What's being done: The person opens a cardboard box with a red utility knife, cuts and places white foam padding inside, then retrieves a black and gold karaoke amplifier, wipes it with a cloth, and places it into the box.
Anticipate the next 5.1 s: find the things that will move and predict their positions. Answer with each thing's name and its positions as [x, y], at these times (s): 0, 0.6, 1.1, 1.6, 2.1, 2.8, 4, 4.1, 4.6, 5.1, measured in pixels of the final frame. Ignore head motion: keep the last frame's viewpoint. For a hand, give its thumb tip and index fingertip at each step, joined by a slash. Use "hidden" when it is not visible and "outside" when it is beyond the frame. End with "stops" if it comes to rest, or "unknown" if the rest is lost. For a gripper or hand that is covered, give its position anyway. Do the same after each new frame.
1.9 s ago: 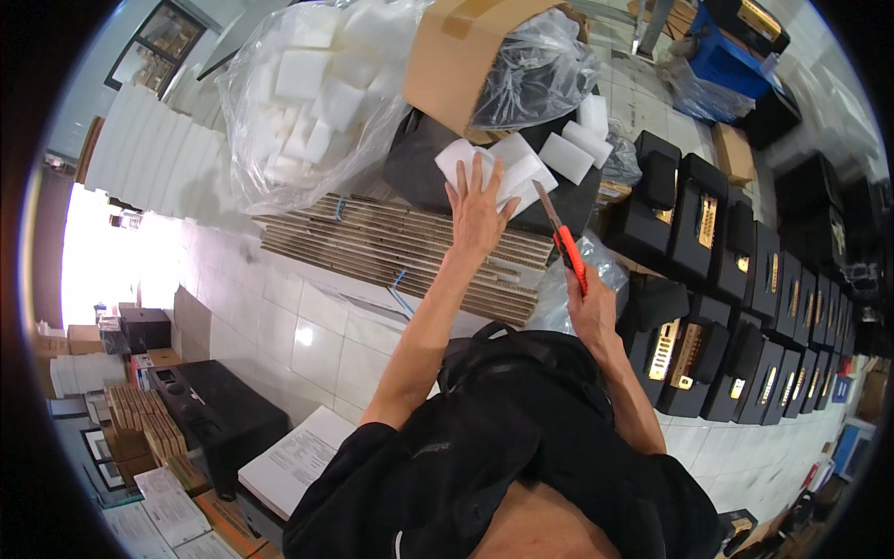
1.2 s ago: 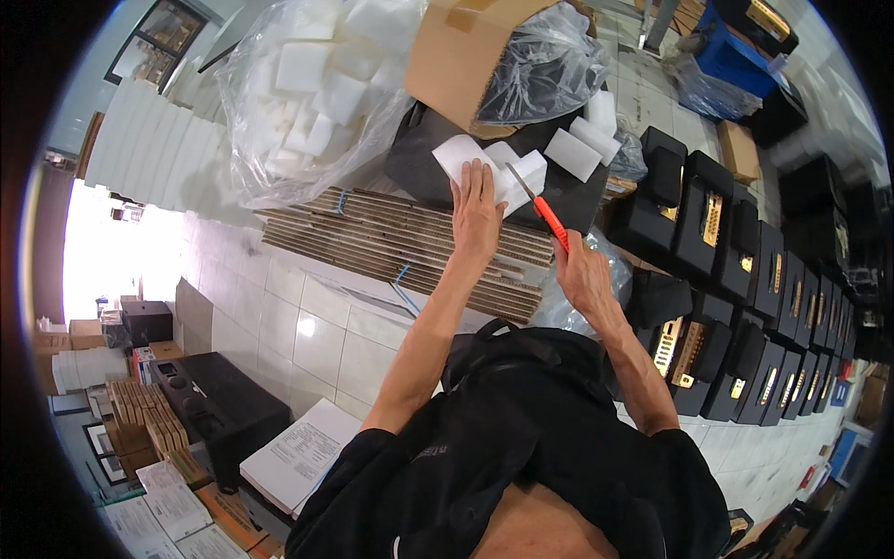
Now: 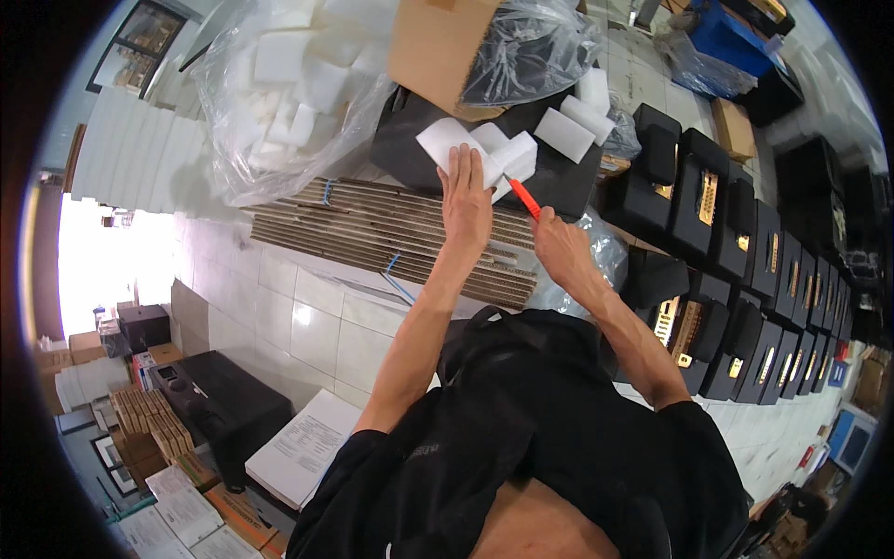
red utility knife: [522, 194] [522, 201] [518, 204] [520, 208] [517, 200] [518, 206] [576, 250] [584, 246] [578, 242] [570, 253]
white foam corner piece: [472, 157] [472, 156] [472, 156] [475, 156] [478, 155] hidden [480, 157] [478, 155] [424, 181] [391, 141]
right hand: [533, 224]/[548, 230] [531, 230]/[546, 234] [528, 229]/[542, 234] [530, 233]/[543, 238] [528, 226]/[540, 230] [528, 232]/[538, 235] [575, 274]/[580, 278] [582, 270]/[586, 275] [577, 263]/[578, 272] [564, 275]/[566, 281]

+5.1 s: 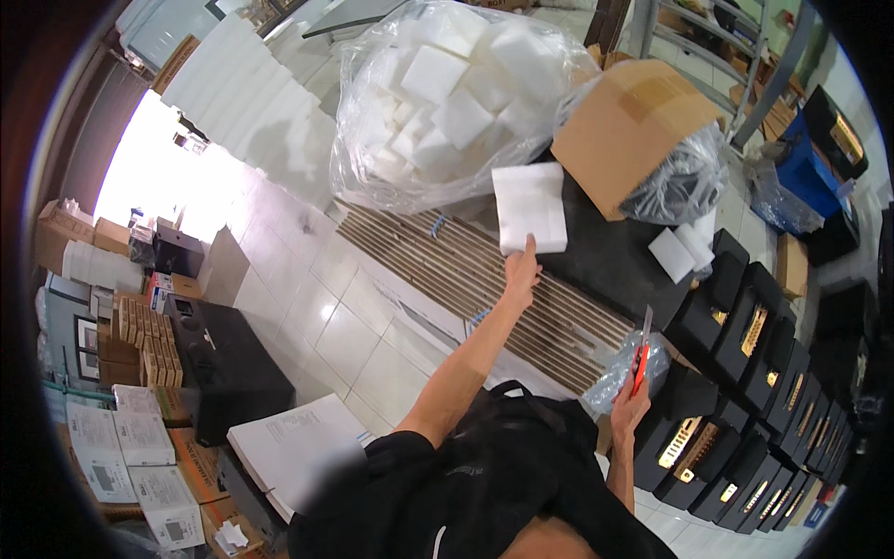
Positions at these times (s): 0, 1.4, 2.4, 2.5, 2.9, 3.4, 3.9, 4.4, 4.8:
red utility knife: [641, 358] [598, 287] [685, 372] [684, 371] [675, 358] [674, 349] [665, 336] [648, 330] [644, 323]
white foam corner piece: [432, 154] [399, 128] [606, 281] [611, 284] [609, 296] [613, 286] [601, 263] [608, 260] [609, 258]
left hand: [532, 237]/[530, 251] [409, 151]/[383, 142] [594, 341]/[604, 319] [600, 343]/[604, 320] [582, 287]/[570, 261] [616, 259]/[641, 242] [617, 303]/[611, 275] [616, 299]/[604, 279] [616, 296]/[602, 279]
right hand: [631, 375]/[629, 381] [598, 294]/[604, 286] [676, 387]/[666, 384] [674, 388]/[663, 385] [667, 375]/[656, 371] [666, 367]/[659, 358] [656, 357]/[653, 352] [644, 357]/[652, 354] [643, 348]/[652, 348]

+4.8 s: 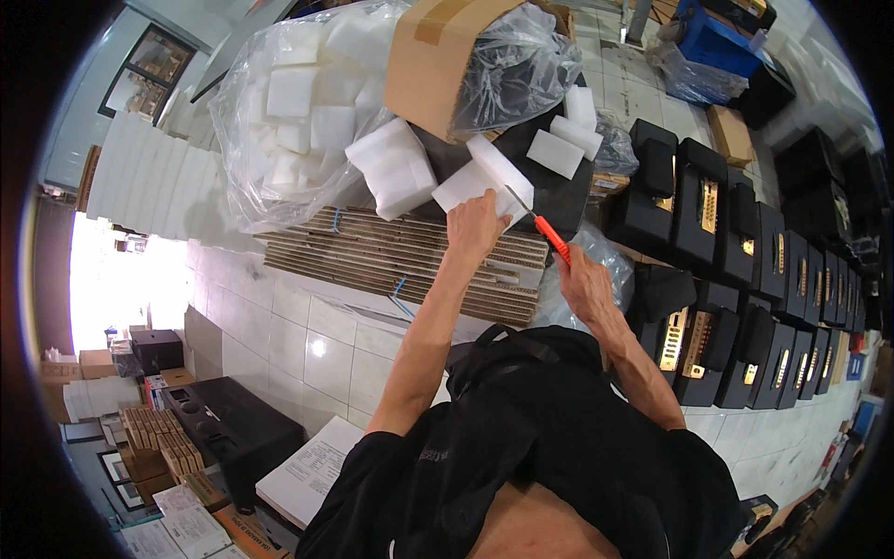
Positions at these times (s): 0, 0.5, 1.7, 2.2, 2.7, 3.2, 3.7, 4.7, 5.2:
red utility knife: [548, 232] [535, 218] [596, 240] [596, 239] [560, 236] [546, 219] [540, 208] [536, 226] [541, 237]
white foam corner piece: [483, 183] [486, 182] [490, 186] [473, 221] [499, 182] stops
left hand: [510, 218]/[489, 207] [511, 218]/[490, 207] [500, 236]/[459, 182] [489, 244]/[469, 222] [502, 214]/[479, 171] unknown
right hand: [557, 258]/[569, 255] [545, 242]/[560, 248] [590, 267]/[592, 274] [587, 263]/[585, 267] [565, 266]/[574, 264] [552, 246]/[567, 250] [547, 234]/[563, 243] [545, 250]/[555, 255] [546, 260]/[559, 265]

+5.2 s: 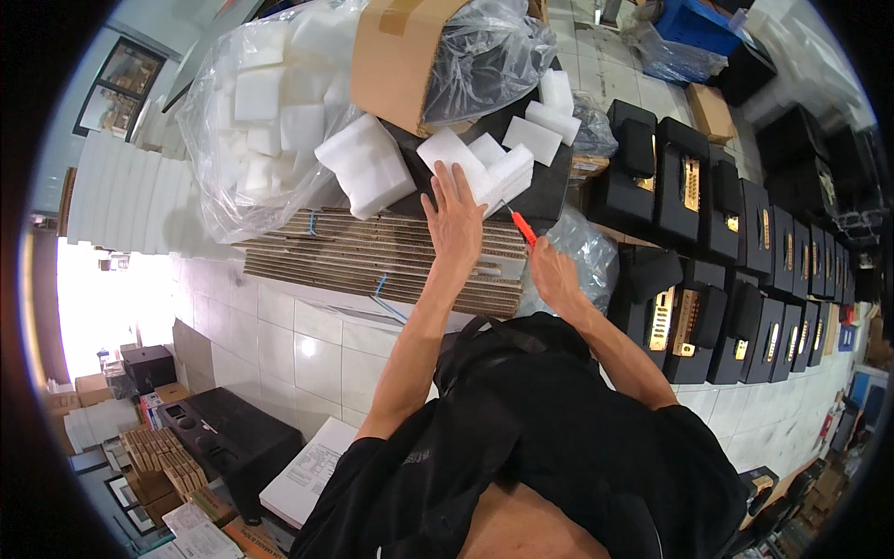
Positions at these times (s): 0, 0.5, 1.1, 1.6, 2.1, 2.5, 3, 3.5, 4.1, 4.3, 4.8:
red utility knife: [522, 226] [558, 228] [592, 261] [566, 229] [493, 162] stops
white foam corner piece: [366, 165] [366, 165] [366, 165] [366, 165] [366, 165] [366, 165] [374, 168] [303, 298] [327, 415] [331, 400] [335, 390]
white foam corner piece: [475, 168] [474, 169] [464, 186] [426, 245] [395, 288] [368, 326] [352, 364] [331, 369] [353, 430] [358, 417] [364, 409]
white foam corner piece: [300, 127] [300, 127] [300, 127] [300, 127] [300, 127] [300, 127] [300, 127] [300, 127] [313, 129] [293, 149] [285, 134]
left hand: [481, 206]/[454, 167] [497, 198]/[448, 169] [443, 203]/[398, 189] [397, 290]/[382, 270] [381, 343]/[371, 315] [375, 350]/[314, 342] [344, 361]/[327, 348] [327, 359]/[316, 340] [344, 436]/[330, 432] [346, 426]/[332, 422] [349, 421]/[335, 415]
right hand: [530, 250]/[543, 254] [562, 254]/[575, 260] [585, 275]/[588, 288] [562, 249]/[565, 251] [492, 193]/[503, 162] [391, 313]/[368, 285] [366, 140]/[349, 128] [291, 314]/[283, 315] [315, 125]/[322, 93] [294, 139]/[309, 120] [259, 102]/[275, 72]

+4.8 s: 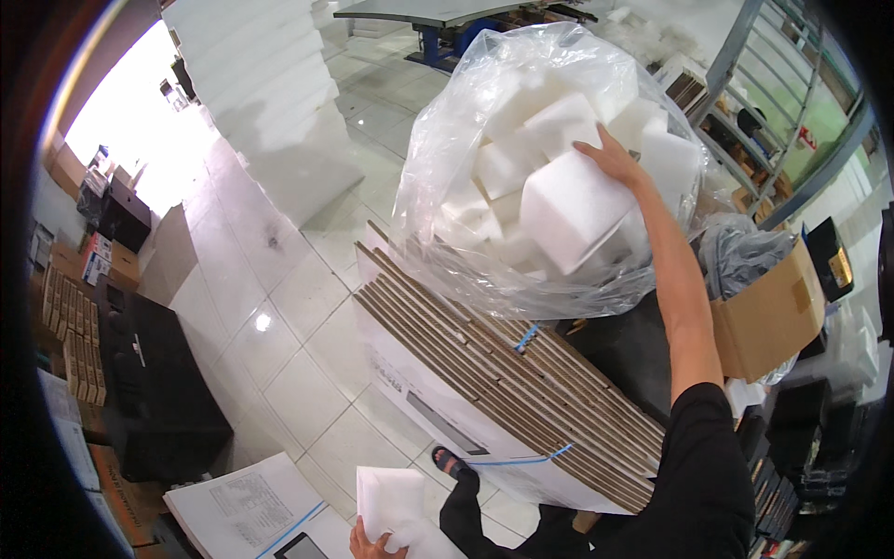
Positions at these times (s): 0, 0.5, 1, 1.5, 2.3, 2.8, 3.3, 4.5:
white foam corner piece: [390, 500] [383, 504] [395, 497] [383, 484] outside outside hidden hidden
white foam corner piece: [436, 545] [430, 547] [439, 543] [419, 542] outside outside hidden hidden
white foam corner piece: [574, 210] [603, 234] [664, 182] [667, 306] outside outside outside hidden
white foam corner piece: [566, 127] [572, 146] [582, 159] [584, 212] [490, 554] outside hidden hidden
left hand: [405, 547]/[389, 536] [406, 548]/[387, 537] [411, 543]/[395, 530] [396, 535]/[385, 523] outside outside unknown
right hand: [575, 143]/[595, 126] [556, 197]/[563, 183] [600, 164]/[590, 129] [623, 273]/[607, 216] [548, 555]/[521, 551] outside outside unknown

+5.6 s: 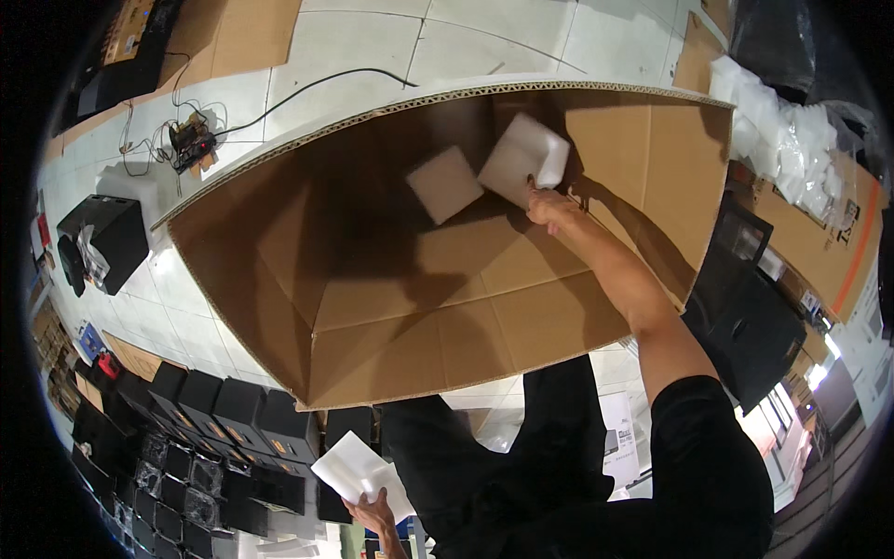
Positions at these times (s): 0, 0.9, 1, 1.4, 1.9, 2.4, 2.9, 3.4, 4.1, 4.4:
white foam corner piece: [444, 184] [444, 184] [444, 184] [444, 184] [444, 184] [444, 184] [444, 184] [422, 179] [420, 163] [380, 178]
white foam corner piece: [524, 159] [521, 174] [515, 168] [536, 130] [528, 168] [534, 177] stops
left hand: [384, 494]/[365, 496] [381, 500]/[360, 505] [384, 503]/[364, 506] [385, 495]/[379, 492] [391, 492]/[381, 490] [391, 487]/[377, 486] [397, 483]/[379, 482] stops
right hand: [535, 213]/[540, 183] [537, 160]/[543, 163] [535, 156]/[544, 158] [556, 156]/[568, 154] [545, 187]/[547, 188] [539, 197]/[538, 200] [525, 183]/[536, 189] [399, 199]/[398, 165] [458, 163]/[473, 151] [403, 195]/[420, 175]

